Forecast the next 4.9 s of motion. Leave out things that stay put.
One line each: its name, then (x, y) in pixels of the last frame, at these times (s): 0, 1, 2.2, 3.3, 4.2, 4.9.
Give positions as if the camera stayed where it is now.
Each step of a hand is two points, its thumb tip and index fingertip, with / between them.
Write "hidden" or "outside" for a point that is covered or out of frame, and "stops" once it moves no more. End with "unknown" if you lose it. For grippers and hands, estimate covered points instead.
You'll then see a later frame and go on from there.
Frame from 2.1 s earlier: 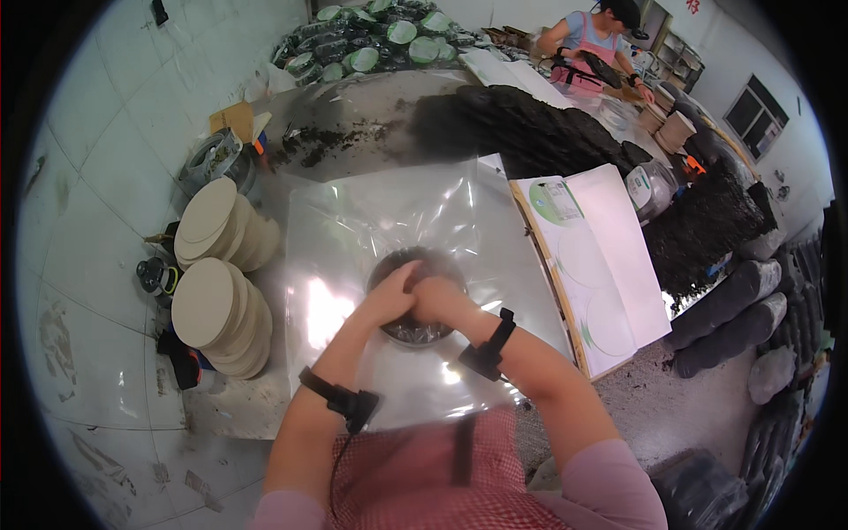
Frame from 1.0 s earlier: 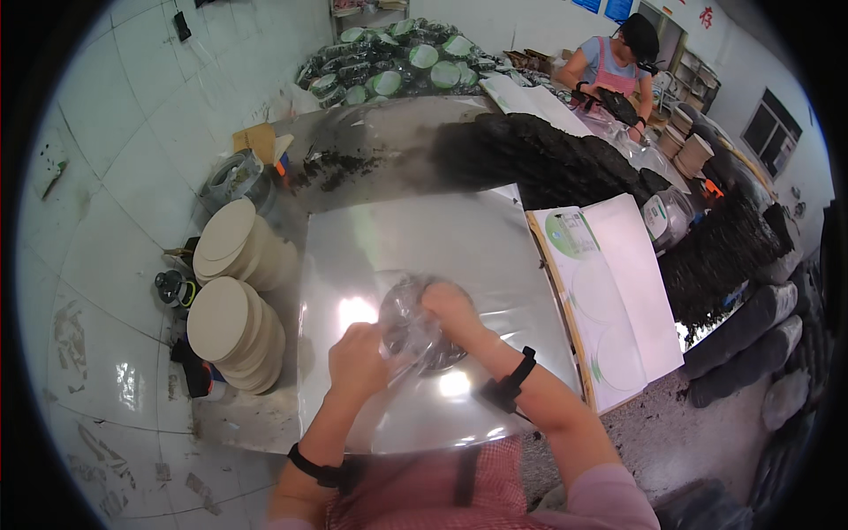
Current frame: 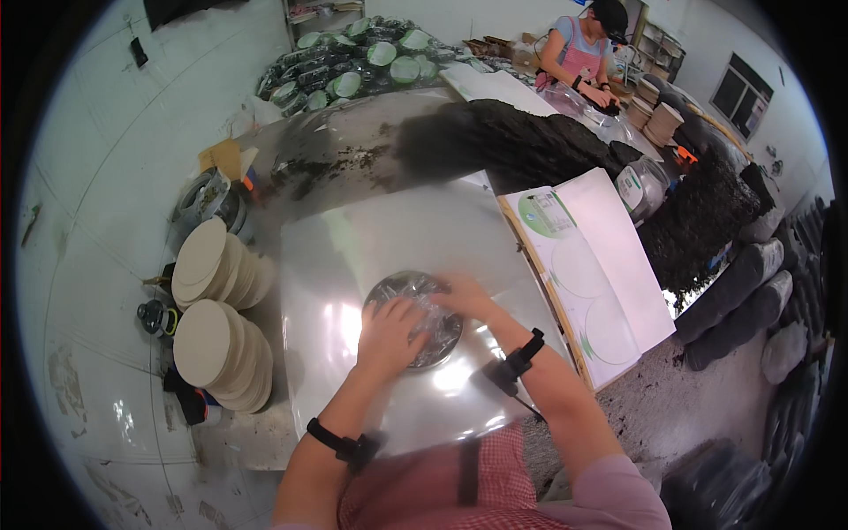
metal ring mold: (413, 321) (413, 321) (413, 321) (422, 320) (336, 267) (336, 267)
plastic-wrapped round seaweed cake: (413, 318) (407, 324) (415, 316) (420, 318) (441, 352) hidden
round green and white label: (545, 215) (538, 215) (411, 313) (406, 318) (441, 376) hidden
clear plastic sheet: (416, 311) (414, 318) (415, 316) (420, 318) (440, 334) hidden
left hand: (428, 336)/(426, 310) (421, 351)/(408, 318) (423, 346)/(418, 301) (377, 330)/(371, 305) (415, 362)/(367, 311) (360, 445)/(352, 420)
right hand: (436, 288)/(439, 268) (557, 214)/(561, 213) (412, 307)/(410, 283) (405, 363)/(391, 320) (468, 368)/(488, 312) (305, 207)/(313, 177)

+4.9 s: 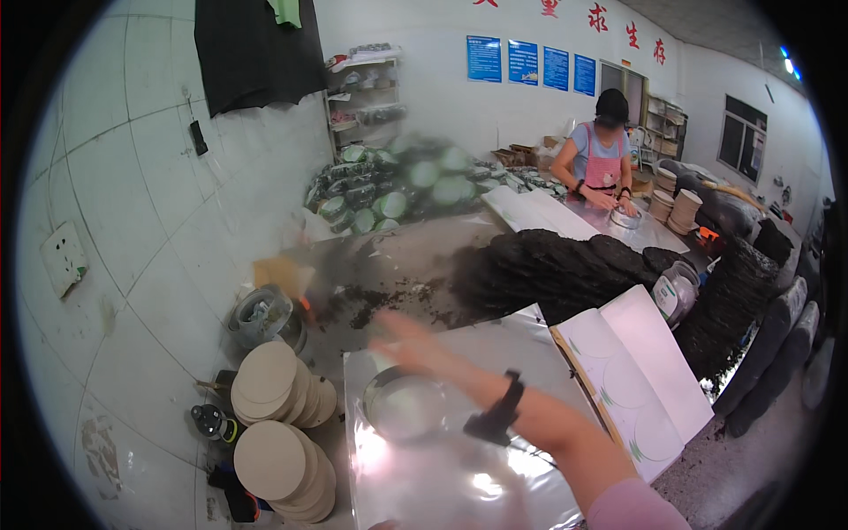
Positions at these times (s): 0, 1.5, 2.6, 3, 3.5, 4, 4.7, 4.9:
metal ring mold: (404, 401) (577, 459) outside (472, 441) stops
round cardboard disc: hidden hidden hidden hidden hidden hidden (430, 440) (467, 443)
dark round seaweed cake: hidden hidden hidden hidden hidden (613, 256) (627, 248) (602, 308)
left hand: outside (423, 529)/(419, 526) (417, 463)/(416, 442) outside outside (305, 498)/(295, 474) (427, 479)/(429, 459) (450, 481)/(468, 462)
right hand: (377, 347)/(383, 317) (584, 498)/(595, 487) outside (467, 492)/(480, 478) (563, 513)/(556, 480) (608, 262)/(622, 236) (646, 288)/(646, 282) (628, 350)/(626, 342)

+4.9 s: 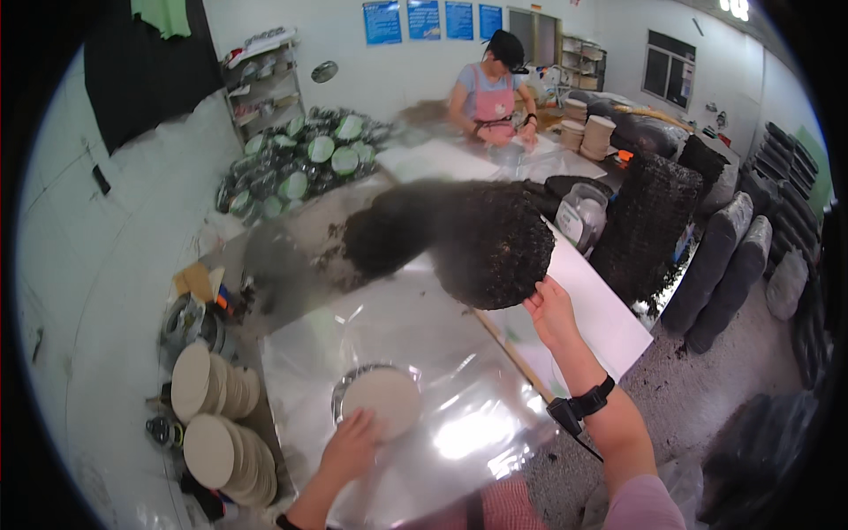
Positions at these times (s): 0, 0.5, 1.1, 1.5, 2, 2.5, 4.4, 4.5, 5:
clear plastic sheet: (398, 391) (398, 391) (392, 406) (382, 411) (377, 409) (385, 409) (386, 404) (390, 397) (406, 398)
dark round seaweed cake: (493, 246) (472, 312) (375, 401) (382, 402) (389, 402) (396, 405) (387, 396) (389, 393) (394, 395)
left hand: (372, 444)/(384, 423) (402, 427)/(417, 398) (312, 406)/(307, 392) (381, 416)/(377, 407) (323, 401)/(320, 387) (358, 409)/(351, 401) (403, 415)/(403, 399) (407, 415)/(409, 386) (410, 414)/(414, 384)
right hand: (533, 286)/(528, 279) (526, 348)/(517, 335) (430, 423)/(415, 409) (394, 414)/(389, 399) (382, 428)/(363, 396) (388, 441)/(365, 413) (412, 376)/(416, 371) (415, 369)/(421, 366) (443, 434)/(438, 406)

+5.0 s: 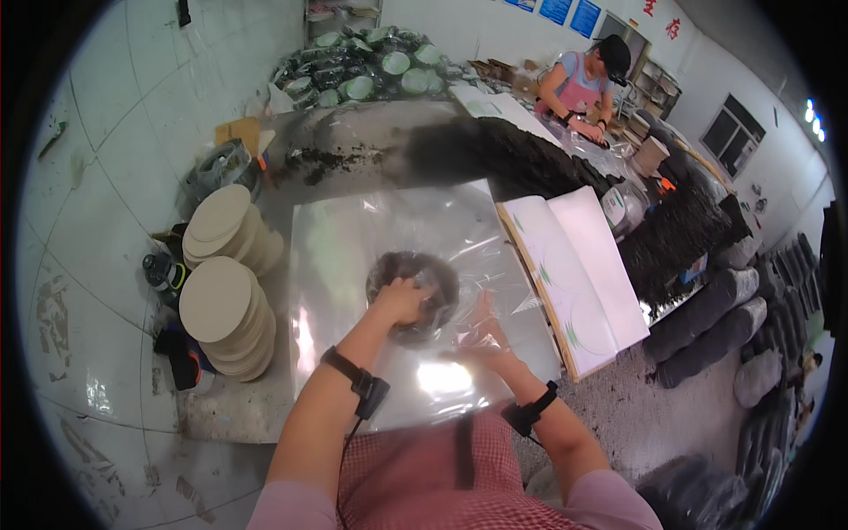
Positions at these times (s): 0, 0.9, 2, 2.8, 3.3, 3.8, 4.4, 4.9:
clear plastic sheet: (427, 298) (405, 276) (409, 290) (405, 304) (405, 298) (397, 294) (403, 292) (410, 294)
dark round seaweed cake: (412, 294) (404, 312) (409, 293) (404, 306) (402, 300) (394, 296) (400, 294) (408, 297)
white label backing sheet: (556, 281) (556, 281) (556, 281) (556, 281) (553, 289) (594, 265) (601, 258) (601, 258)
left hand: (423, 317)/(435, 289) (404, 306)/(412, 276) (404, 281)/(402, 260) (415, 312)/(413, 303) (407, 313)/(406, 305) (394, 305)/(394, 300) (412, 318)/(402, 298) (425, 318)/(410, 297)
right hand: (453, 343)/(459, 313) (424, 252)/(408, 229) (411, 312)/(405, 300) (423, 287)/(425, 267) (587, 343)/(596, 324) (601, 312)/(603, 323) stops

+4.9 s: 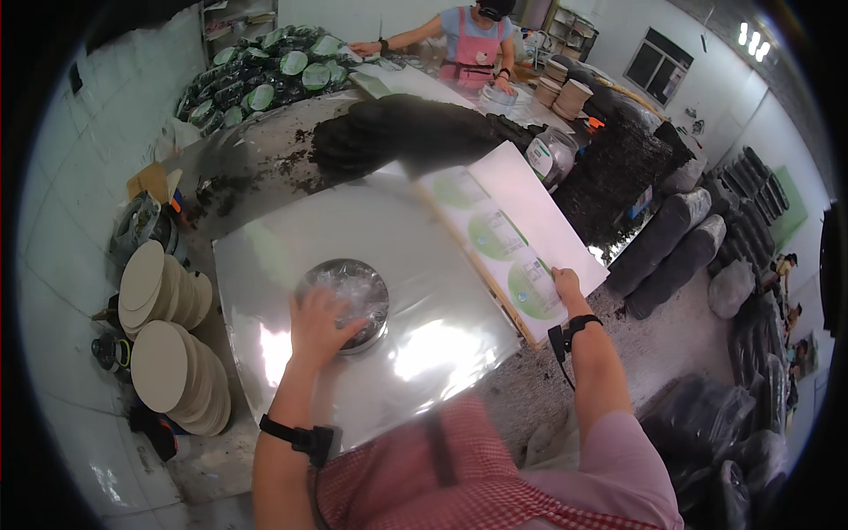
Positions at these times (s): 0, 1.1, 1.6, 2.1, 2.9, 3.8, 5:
metal ring mold: (343, 306) (343, 306) (343, 306) (350, 314) (235, 277) (254, 261) (475, 317)
round green and white label: (535, 288) (336, 300) (340, 300) (344, 309) (343, 298) (343, 298) hidden
clear plastic sheet: (360, 302) (360, 302) (360, 302) (360, 302) (360, 302) (360, 302) (345, 316)
left hand: (364, 323)/(345, 305) (375, 324)/(351, 281) (309, 327)/(289, 305) (316, 326)/(301, 315) (242, 317)/(245, 318) (321, 453)/(313, 432) (297, 405)/(292, 388)
right hand: (551, 268)/(553, 277) (335, 300)/(331, 269) (329, 324)/(314, 294) (334, 349)/(315, 309) (381, 276)/(394, 252) (272, 334)/(259, 301) (517, 358)/(509, 366)

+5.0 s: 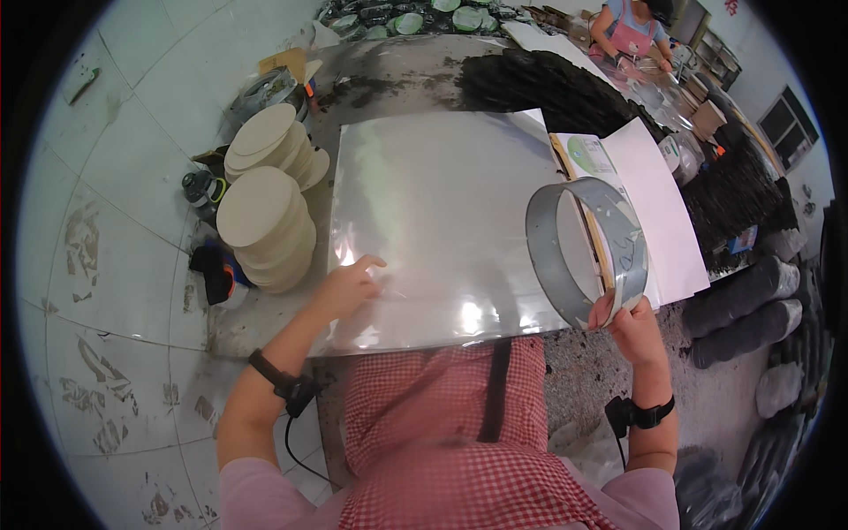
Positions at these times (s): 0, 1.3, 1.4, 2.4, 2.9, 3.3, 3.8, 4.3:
metal ring mold: (587, 254) (465, 219) stops
round cardboard disc: hidden hidden hidden hidden (453, 224) (459, 225) (464, 228) (473, 223)
dark round seaweed cake: hidden hidden hidden (619, 80) (630, 107) (569, 159) (549, 141) (542, 165)
left hand: (377, 291)/(378, 273) (367, 320)/(372, 312) (367, 327)/(374, 317) (272, 232)/(268, 202) (433, 263)/(448, 249) (446, 254)/(481, 229) (456, 245)/(486, 232) (545, 234)/(542, 227)
right hand: (611, 309)/(599, 317) (536, 296)/(542, 261) (539, 317)/(547, 280) (629, 99)/(629, 84) (654, 137)/(653, 123) (606, 188)/(603, 169) (587, 171)/(589, 148) (560, 223)/(574, 193)

